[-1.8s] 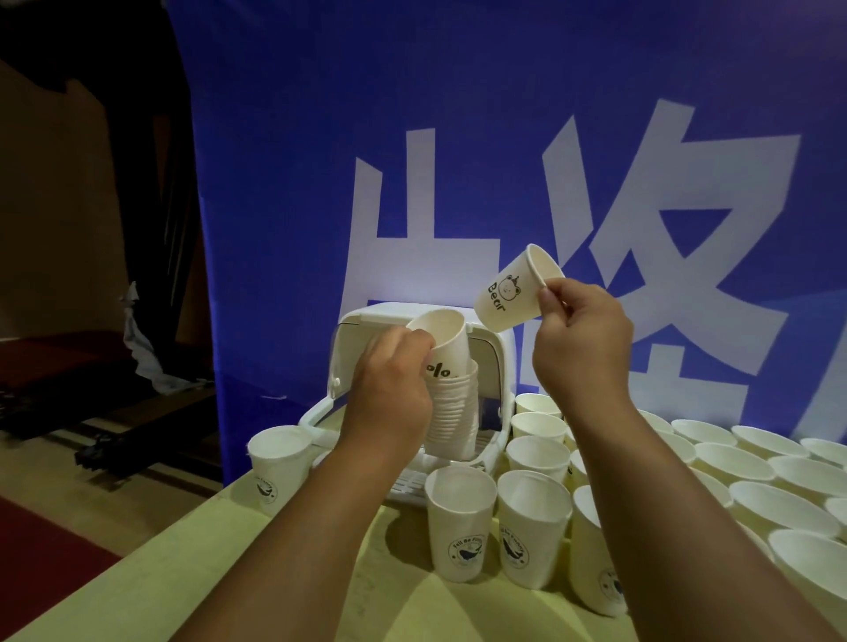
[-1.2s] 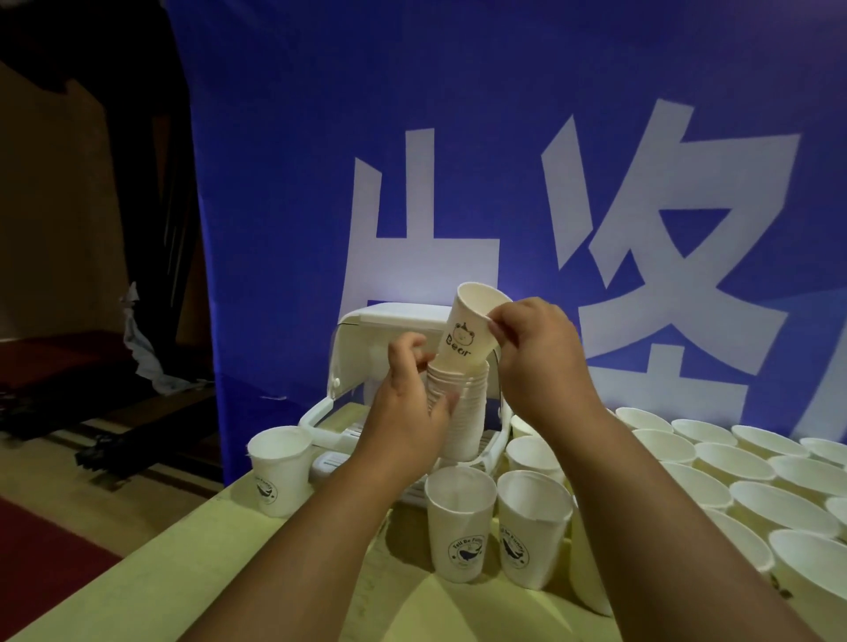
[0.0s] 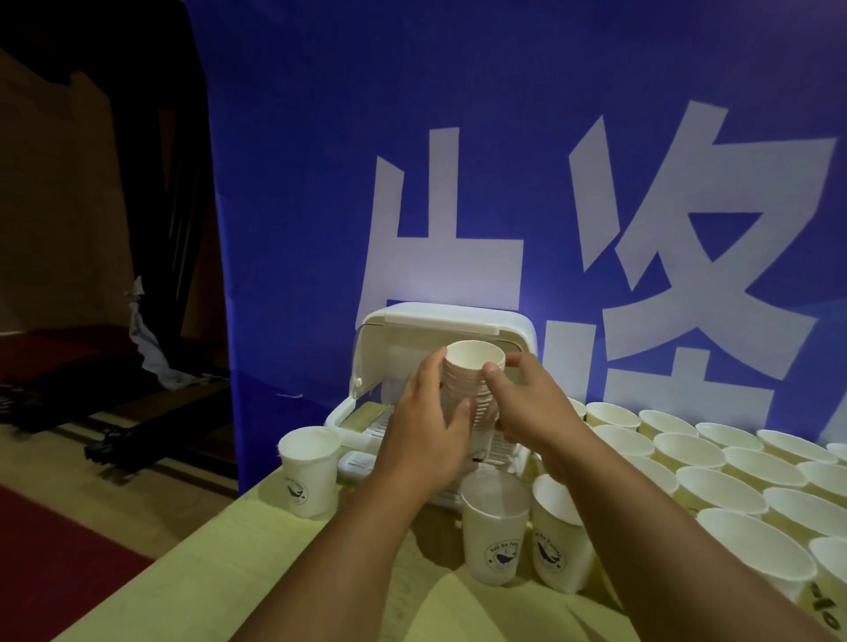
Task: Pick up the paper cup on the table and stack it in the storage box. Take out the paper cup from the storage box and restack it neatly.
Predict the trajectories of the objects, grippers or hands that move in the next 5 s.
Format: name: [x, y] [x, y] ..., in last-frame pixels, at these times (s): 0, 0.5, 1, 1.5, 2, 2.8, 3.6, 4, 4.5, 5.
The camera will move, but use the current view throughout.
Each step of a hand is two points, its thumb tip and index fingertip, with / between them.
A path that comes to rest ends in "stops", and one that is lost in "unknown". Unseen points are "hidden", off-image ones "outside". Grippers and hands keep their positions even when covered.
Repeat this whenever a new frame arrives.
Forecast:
paper cup with Deer print: [474, 360] [428, 364] [400, 337] [399, 337] [404, 338] [400, 336] [401, 334] [401, 334] hidden hidden
tall stack of paper cups: [472, 401] [425, 387] [400, 366] [400, 363] [403, 363] [401, 373] [408, 381] stops
paper cup with whale logo: [310, 471] [310, 471] [310, 471] [310, 471] [310, 471] [310, 471] [310, 471] [355, 436] [417, 387] [483, 442]
paper cup with whale logo: [495, 527] [495, 527] [495, 527] [495, 527] [495, 527] [495, 527] [495, 527] [493, 547] [508, 422] [525, 361]
left hand: [468, 395]/[441, 341] [429, 392]/[407, 348] [404, 403]/[405, 345] [404, 390]/[398, 352] [406, 370]/[384, 336] [399, 384]/[382, 335] [375, 407]/[387, 404] [337, 460]/[334, 440] [405, 360]/[417, 361] [473, 431]/[480, 433]
right hand: [487, 357]/[496, 353] [443, 371]/[447, 370] [410, 382]/[410, 357] [414, 384]/[397, 363] [404, 360]/[423, 328] [413, 368]/[398, 355] [453, 396]/[453, 405] [446, 519]/[472, 497] [510, 378]/[514, 395] [539, 345]/[538, 341]

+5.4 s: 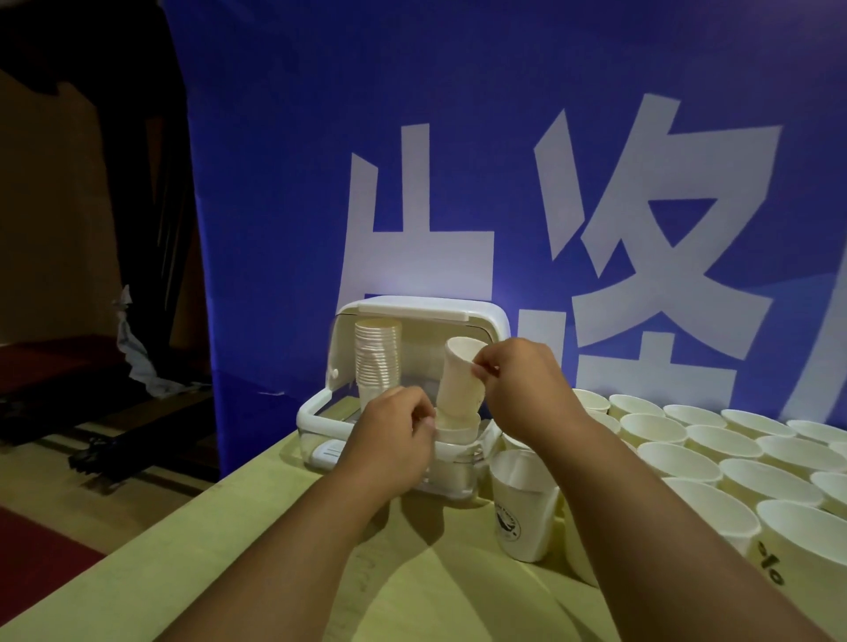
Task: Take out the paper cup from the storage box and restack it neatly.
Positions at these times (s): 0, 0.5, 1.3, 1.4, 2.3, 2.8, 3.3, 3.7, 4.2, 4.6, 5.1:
paper cup with whale logo: [462, 377] [453, 430] [462, 422] [462, 422] [462, 422] hidden hidden hidden hidden hidden hidden
paper cup with whale logo: [524, 506] [524, 506] [526, 507] [528, 507] [435, 359] [458, 419] [459, 426] hidden hidden hidden hidden
paper cup with whale logo: [578, 545] [578, 545] [619, 539] [622, 540] [530, 361] [485, 352] [469, 386] [456, 418] [452, 414] stops
white printed paper cup: [548, 462] [548, 462] [548, 462] [548, 462] [548, 462] [548, 462] [548, 462] [548, 462] [548, 462] [550, 474] [542, 440]
paper cup with HELLO smiley: hidden hidden hidden hidden [610, 506] [610, 506] [610, 506] [610, 506] [610, 506] [609, 496] [597, 449]
left hand: [432, 413]/[436, 415] [430, 418]/[434, 402] [527, 478]/[521, 485] [528, 496]/[525, 495] [427, 372]/[429, 387] [454, 419]/[452, 425] [430, 406]/[440, 401] [429, 408]/[435, 388] [479, 408]/[485, 402] [517, 462]/[530, 426] [513, 406]/[512, 418]
right hand: [476, 376]/[470, 363] [466, 420]/[465, 409] [574, 472]/[591, 454] [572, 496]/[585, 475] [538, 327]/[537, 319] [491, 342]/[493, 329] [489, 401]/[476, 390] [469, 445]/[453, 420] [530, 390]/[536, 377] [563, 448]/[570, 414] [572, 407]/[590, 390]

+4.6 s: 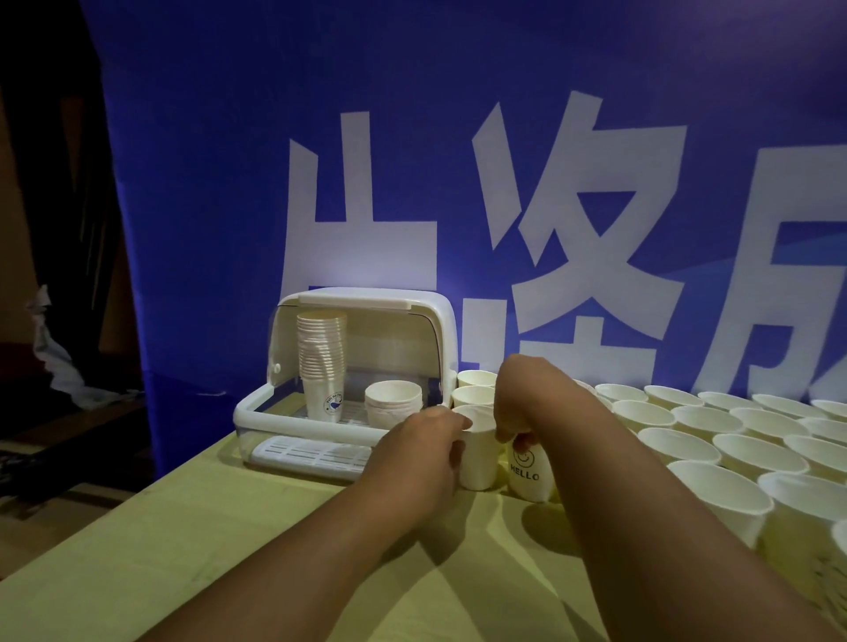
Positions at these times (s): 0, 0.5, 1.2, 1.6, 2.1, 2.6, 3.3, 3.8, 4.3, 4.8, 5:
white printed paper cup: [476, 447] [455, 411] [386, 374] [397, 406] [398, 410] hidden hidden hidden hidden hidden hidden
paper cup with HELLO smiley: [529, 463] [520, 421] [435, 328] [419, 328] [403, 368] [401, 395] [399, 387] [399, 387] [399, 387] [399, 387] hidden
paper cup with percent sign: [626, 491] [626, 491] [626, 491] [626, 491] [626, 491] [626, 491] [626, 491] [626, 491] [566, 464] [400, 336] [399, 361]
paper cup with HELLO smiley: [599, 439] [599, 439] [599, 439] [599, 439] [599, 439] [599, 439] [599, 439] [608, 437] [606, 462] [483, 358] [464, 337]
left hand: [458, 444]/[471, 409] [450, 389]/[450, 401] [374, 368]/[377, 375] [394, 398]/[393, 395] [391, 394]/[380, 359] [381, 391]/[383, 365] [473, 423]/[481, 405] [593, 505]/[609, 472] [516, 430]/[514, 444] [372, 351]/[375, 357] [378, 365]/[379, 375]
right hand: [501, 428]/[508, 395] [508, 388]/[524, 371] [444, 315]/[445, 307] [431, 324]/[427, 318] [424, 384]/[410, 369] [417, 399]/[413, 389] [520, 383]/[532, 368] [588, 438]/[610, 437] [577, 422]/[594, 416] [496, 329]/[498, 333] [475, 323]/[477, 322]

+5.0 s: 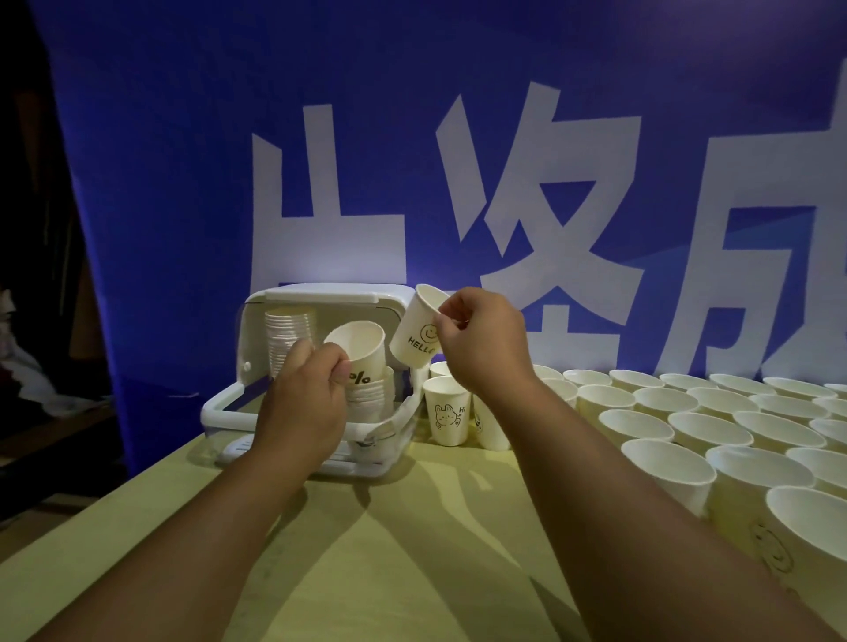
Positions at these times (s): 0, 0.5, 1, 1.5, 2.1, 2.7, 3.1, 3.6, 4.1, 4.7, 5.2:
paper cup with percent sign: [357, 353] [374, 387] hidden hidden hidden hidden hidden hidden hidden hidden hidden
paper cup with HELLO smiley: [421, 327] [396, 319] [373, 361] [373, 382] [375, 372] [375, 372] [375, 372] hidden hidden hidden hidden
paper cup with percent sign: [668, 474] [668, 474] [668, 474] [668, 474] [668, 474] [647, 501] [570, 441] [377, 327] [346, 351] [361, 380] hidden
paper cup with whale logo: [635, 429] [635, 429] [635, 429] [635, 429] [635, 429] [616, 407] [602, 391] [450, 318] [408, 286] [368, 322] [362, 367]
left hand: [343, 359]/[345, 369] [366, 383]/[369, 377] [366, 390]/[355, 318] [365, 383]/[362, 348] [573, 478]/[596, 444] [610, 468]/[618, 475] [540, 411]/[537, 426] [342, 325]/[349, 336] [325, 349]/[327, 364] [366, 389]/[334, 337] [367, 400]/[351, 342]
right hand: [438, 314]/[439, 313] [410, 316]/[409, 307] [381, 353]/[379, 346] [385, 374]/[387, 356] [616, 391]/[636, 377] [613, 431]/[619, 397] [603, 383]/[603, 363] [467, 297]/[464, 297] [430, 274]/[430, 274] [384, 315]/[380, 309] [377, 368]/[372, 356]

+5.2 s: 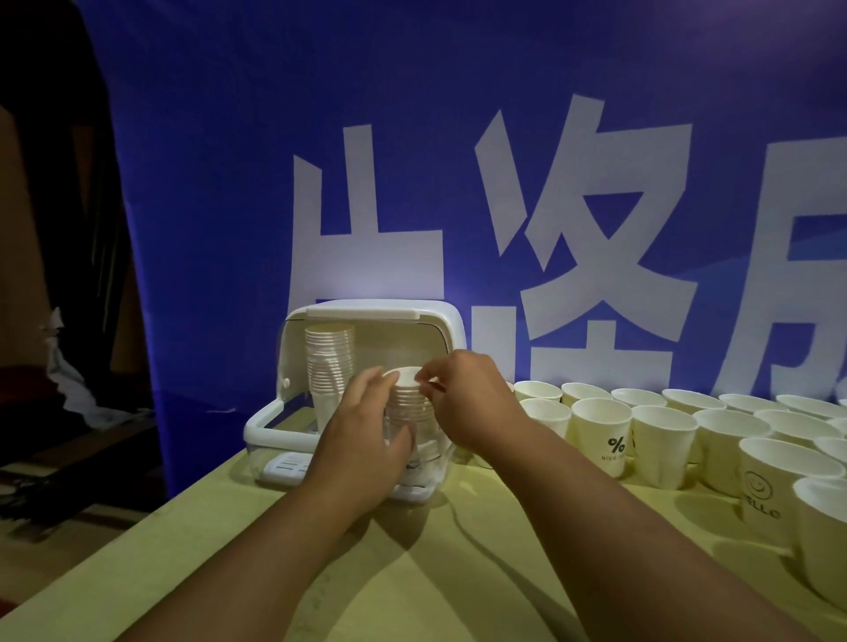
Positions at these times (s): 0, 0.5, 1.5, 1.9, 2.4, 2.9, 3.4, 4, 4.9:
paper cup with cartoon cat: [494, 429] [494, 429] [502, 388] [401, 316] [407, 367] [418, 390] hidden hidden hidden
paper cup with whale logo: [547, 417] [547, 417] [543, 387] [495, 303] [458, 307] [428, 343] [415, 376] [411, 376] [405, 375]
left hand: [411, 420]/[395, 359] [448, 416]/[447, 386] [499, 382]/[498, 391] [388, 329]/[389, 337] [389, 363]/[390, 363] [409, 382]/[393, 346] [396, 369]/[397, 360] [443, 383]/[457, 367] [517, 455]/[498, 398]
right hand: [421, 387]/[415, 374] [501, 361]/[497, 365] [541, 361]/[543, 374] [504, 291]/[499, 289] [470, 309]/[463, 302] [448, 369]/[438, 350] [429, 402]/[416, 363] [490, 422]/[493, 384] [523, 424]/[525, 393]

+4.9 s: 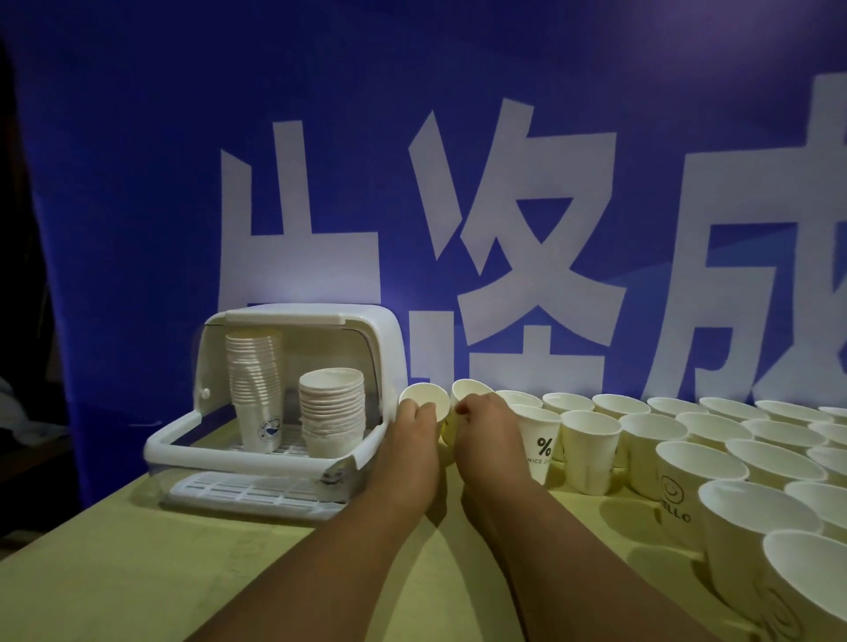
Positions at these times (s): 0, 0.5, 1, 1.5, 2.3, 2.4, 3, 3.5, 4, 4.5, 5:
paper cup with HELLO smiley: [425, 404] [421, 376] [295, 343] [321, 384] hidden hidden hidden hidden hidden hidden hidden
paper cup with Deer print: [470, 397] [452, 360] [384, 314] [349, 305] [322, 378] [322, 378] [320, 372] [320, 372] [320, 372] [320, 372] hidden
paper cup with percent sign: [535, 441] [535, 441] [535, 441] [535, 441] [535, 441] [535, 441] [535, 441] [535, 441] [492, 465] [424, 358] [317, 345]
paper cup with percent sign: [590, 451] [590, 451] [590, 451] [590, 451] [590, 451] [590, 451] [590, 451] [568, 452] [547, 452] [471, 361] [401, 310]
left hand: [450, 464]/[432, 406] [406, 360]/[409, 369] [284, 359]/[287, 355] [317, 388]/[321, 383] [335, 397]/[308, 343] [324, 390]/[305, 344] [361, 411]/[360, 393] [510, 511]/[519, 410] [488, 452]/[493, 433] [388, 335]/[391, 346] [307, 346]/[312, 348]
right hand: [454, 432]/[458, 400] [462, 351]/[460, 342] [412, 306]/[413, 295] [377, 306]/[375, 298] [356, 403]/[342, 375] [355, 409]/[340, 375] [446, 382]/[447, 379] [528, 423]/[542, 419] [524, 406]/[539, 405] [472, 356]/[481, 337] [414, 312]/[417, 302]

